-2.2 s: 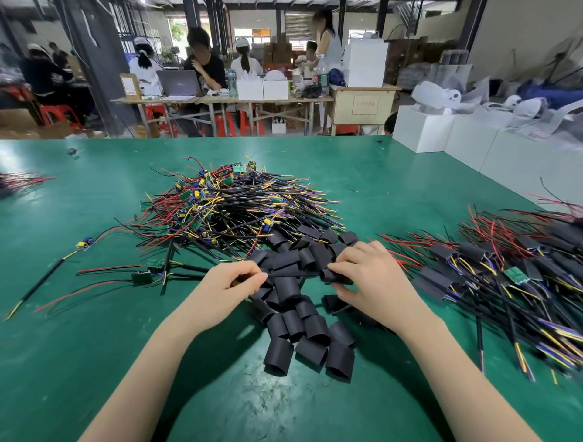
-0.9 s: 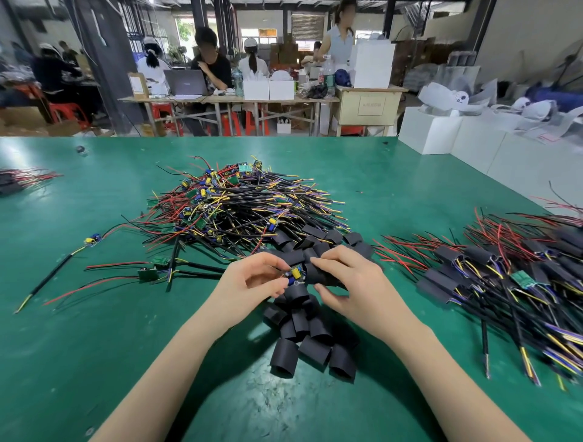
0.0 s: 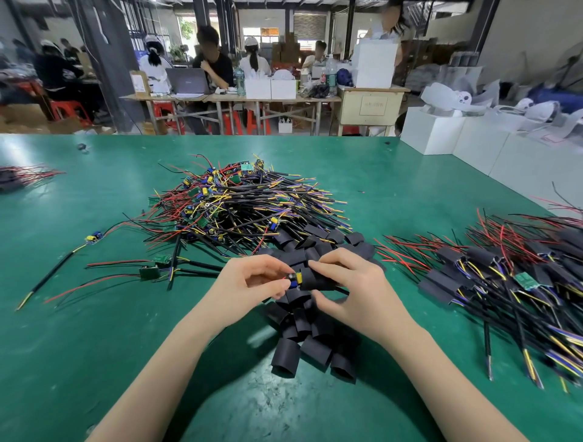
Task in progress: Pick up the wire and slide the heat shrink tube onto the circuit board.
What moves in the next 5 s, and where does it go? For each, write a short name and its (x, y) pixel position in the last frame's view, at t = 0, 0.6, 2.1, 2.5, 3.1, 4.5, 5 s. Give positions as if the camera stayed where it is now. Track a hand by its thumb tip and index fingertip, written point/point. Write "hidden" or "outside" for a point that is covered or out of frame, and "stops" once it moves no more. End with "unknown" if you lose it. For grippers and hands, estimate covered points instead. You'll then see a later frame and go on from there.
black heat shrink tube: (315, 279) (314, 285) (474, 255) stops
wire with circuit board: (149, 272) (149, 272) (162, 276) (173, 276) (178, 275) (207, 248) (229, 261)
black heat shrink tube: hidden hidden hidden (329, 301) (331, 300) (346, 257) (336, 265)
left hand: (286, 284)/(292, 275) (287, 288)/(297, 277) (181, 265)/(182, 252) (167, 272)/(186, 256) (195, 278)/(193, 280) (233, 242)/(241, 243) (257, 257)/(264, 258)
right hand: (315, 292)/(311, 266) (313, 299)/(310, 278) (300, 312)/(306, 288) (310, 298)/(309, 287) (310, 310)/(311, 288) (340, 270)/(341, 252) (336, 278)/(334, 259)

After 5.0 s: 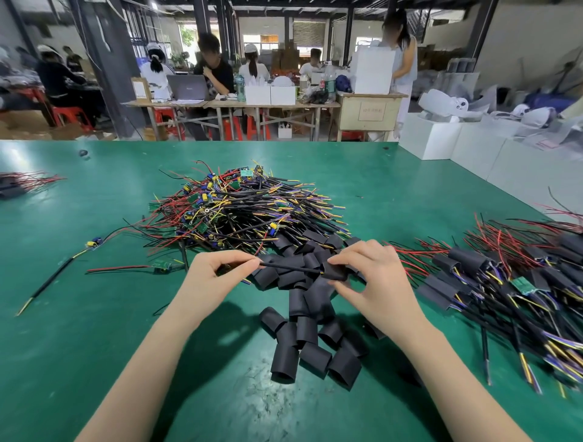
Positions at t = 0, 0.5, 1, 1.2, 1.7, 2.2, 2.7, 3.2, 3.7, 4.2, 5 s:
wire with circuit board: (228, 266) (270, 283) (298, 289) (300, 289) (300, 288) (296, 288) (296, 293) (292, 296) (288, 297) (287, 292) (296, 287)
black heat shrink tube: (334, 270) (324, 280) (324, 282) (320, 286) (321, 286) (316, 287) (316, 288) (314, 294) (313, 297) (310, 291) (308, 289)
left hand: (255, 262)/(262, 263) (288, 283)/(296, 277) (290, 293)/(296, 289) (291, 290)/(294, 285) (289, 285)/(292, 285) (287, 286)/(289, 286) (302, 285)/(298, 290) (301, 307)/(297, 291) (297, 308)/(303, 288) (293, 301)/(296, 284) (290, 296)/(291, 280)
right hand: (334, 283)/(332, 264) (325, 294)/(322, 275) (326, 296)/(320, 276) (322, 296)/(313, 279) (323, 297)/(315, 277) (318, 298)/(314, 281) (323, 298)/(318, 283) (318, 309)/(307, 290) (308, 310)/(299, 290) (299, 304)/(298, 277) (300, 300)/(296, 270)

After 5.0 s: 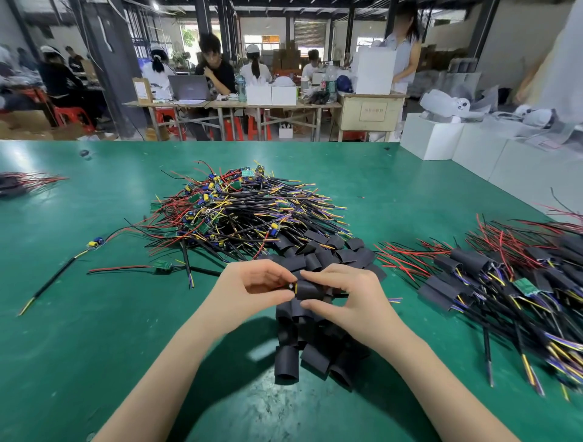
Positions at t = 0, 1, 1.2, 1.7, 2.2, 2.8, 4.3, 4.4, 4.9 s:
wire with circuit board: (297, 288) (299, 277) (299, 276) (441, 223) hidden hidden hidden hidden hidden
black heat shrink tube: (310, 290) (304, 276) (302, 274) (437, 221) hidden hidden hidden hidden hidden
wire with circuit board: (163, 269) (163, 269) (163, 269) (163, 269) (163, 269) (172, 266) (211, 263) (221, 269) (233, 277)
black heat shrink tube: hidden hidden hidden (380, 281) (380, 281) (377, 286) (365, 283) (363, 283) (351, 279)
left hand: (291, 296)/(292, 281) (291, 285)/(287, 278) (290, 285)/(284, 277) (259, 261)/(262, 252) (240, 260)/(244, 252) (188, 272)/(195, 257) (231, 258)/(240, 255) (242, 264)/(248, 262) (253, 277)/(257, 278)
right hand: (301, 301)/(297, 271) (302, 298)/(307, 257) (306, 285)/(305, 259) (445, 226)/(451, 230) (422, 247)/(432, 233) (370, 283)/(382, 279) (360, 288)/(372, 279) (356, 289)/(363, 275) (351, 289)/(346, 277)

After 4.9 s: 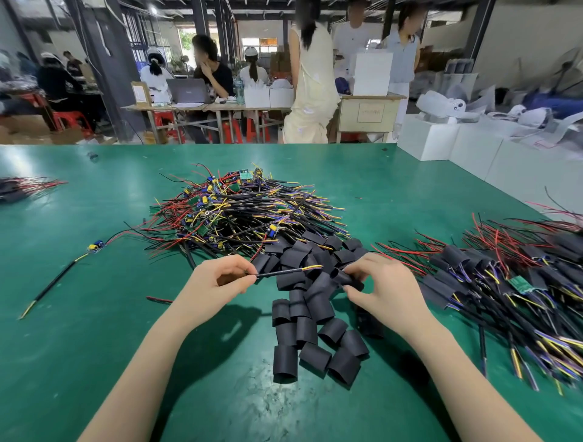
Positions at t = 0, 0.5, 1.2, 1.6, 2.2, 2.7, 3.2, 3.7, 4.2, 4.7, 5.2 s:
wire with circuit board: (232, 278) (241, 287) (260, 309) (270, 289) (282, 294) (287, 294) (285, 298) (288, 299) (281, 285) (286, 289) (286, 293)
black heat shrink tube: (348, 279) (335, 283) (325, 288) (324, 289) (317, 300) hidden hidden hidden (337, 291) hidden hidden
left hand: (252, 278)/(256, 279) (264, 287)/(267, 289) (256, 315)/(257, 303) (274, 301)/(275, 283) (284, 301)/(293, 296) (287, 303)/(295, 298) (282, 288)/(291, 296) (284, 298)/(291, 295) (275, 282)/(287, 275) (280, 280)/(291, 280) (284, 285)/(289, 288)
right hand: (348, 288)/(344, 277) (336, 300)/(333, 281) (328, 304)/(325, 284) (322, 302)/(322, 283) (301, 303)/(296, 289) (307, 296)/(308, 293) (298, 296)/(302, 287) (349, 304)/(333, 276) (339, 300)/(331, 273) (301, 293)/(298, 290) (304, 294)/(304, 295)

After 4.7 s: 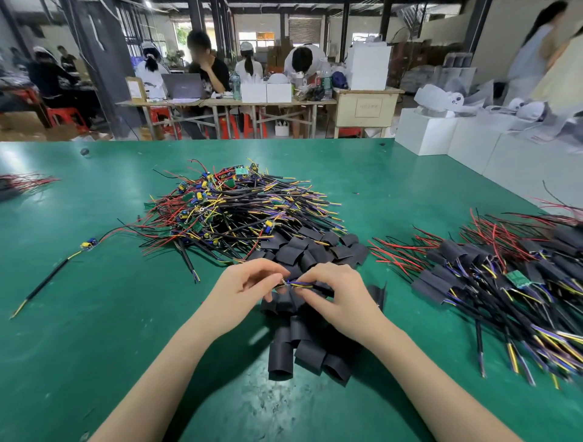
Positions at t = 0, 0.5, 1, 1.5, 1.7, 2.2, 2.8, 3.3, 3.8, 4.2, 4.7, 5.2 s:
wire with circuit board: (281, 285) (280, 290) (285, 286) (276, 281) (275, 281) (280, 285) (283, 285) (284, 281) (287, 288) (297, 290) (298, 292) (426, 224)
black heat shrink tube: hidden hidden hidden hidden (337, 295) (314, 290) (310, 288) (306, 288) (307, 288) (305, 290) (302, 292) (425, 223)
left hand: (276, 276)/(286, 276) (279, 281)/(284, 284) (285, 295)/(291, 278) (283, 286)/(287, 279) (280, 288)/(286, 277) (285, 294)/(290, 281) (285, 294)/(290, 277) (280, 294)/(285, 272) (276, 297)/(277, 285) (282, 299)/(286, 289) (278, 297)/(280, 291) (252, 263)/(260, 257)
right hand: (296, 289)/(293, 286) (300, 291)/(300, 291) (301, 283)/(300, 292) (318, 281)/(317, 271) (343, 305)/(341, 284) (319, 305)/(317, 281) (314, 301)/(312, 281) (309, 302)/(308, 282) (313, 301)/(310, 280) (310, 302)/(307, 283) (307, 303)/(303, 283) (425, 232)/(436, 219)

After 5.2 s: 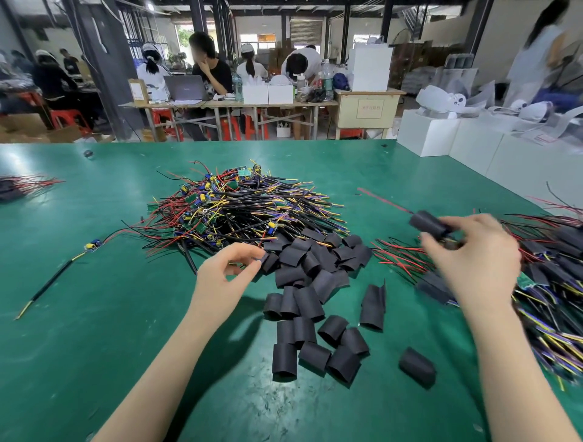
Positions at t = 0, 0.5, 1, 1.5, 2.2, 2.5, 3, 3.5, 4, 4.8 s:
wire with circuit board: (430, 225) (449, 237) (467, 248) stops
black heat shrink tube: (428, 224) (447, 235) (466, 246) stops
wire with circuit board: hidden hidden hidden hidden hidden hidden (225, 268) (215, 230) (238, 252) (238, 256)
bunch of wires with circuit boards: (237, 211) (237, 211) (237, 211) (237, 211) (237, 214) (227, 228) stops
left hand: (256, 264)/(264, 258) (257, 269)/(267, 269) (240, 268)/(250, 262) (231, 245)/(229, 213) (238, 225)/(227, 204) (231, 250)/(218, 235) (232, 278)/(237, 263) (212, 242)/(213, 231) (230, 263)/(246, 247) (231, 264)/(242, 251)
right hand: (428, 233)/(439, 220) (460, 229)/(485, 216) (331, 293)/(325, 269) (344, 291)/(333, 278) (347, 287)/(337, 281) (347, 290)/(337, 282) (340, 296)/(345, 288) (355, 295)/(350, 273) (352, 292)/(350, 281) (283, 340)/(274, 329)

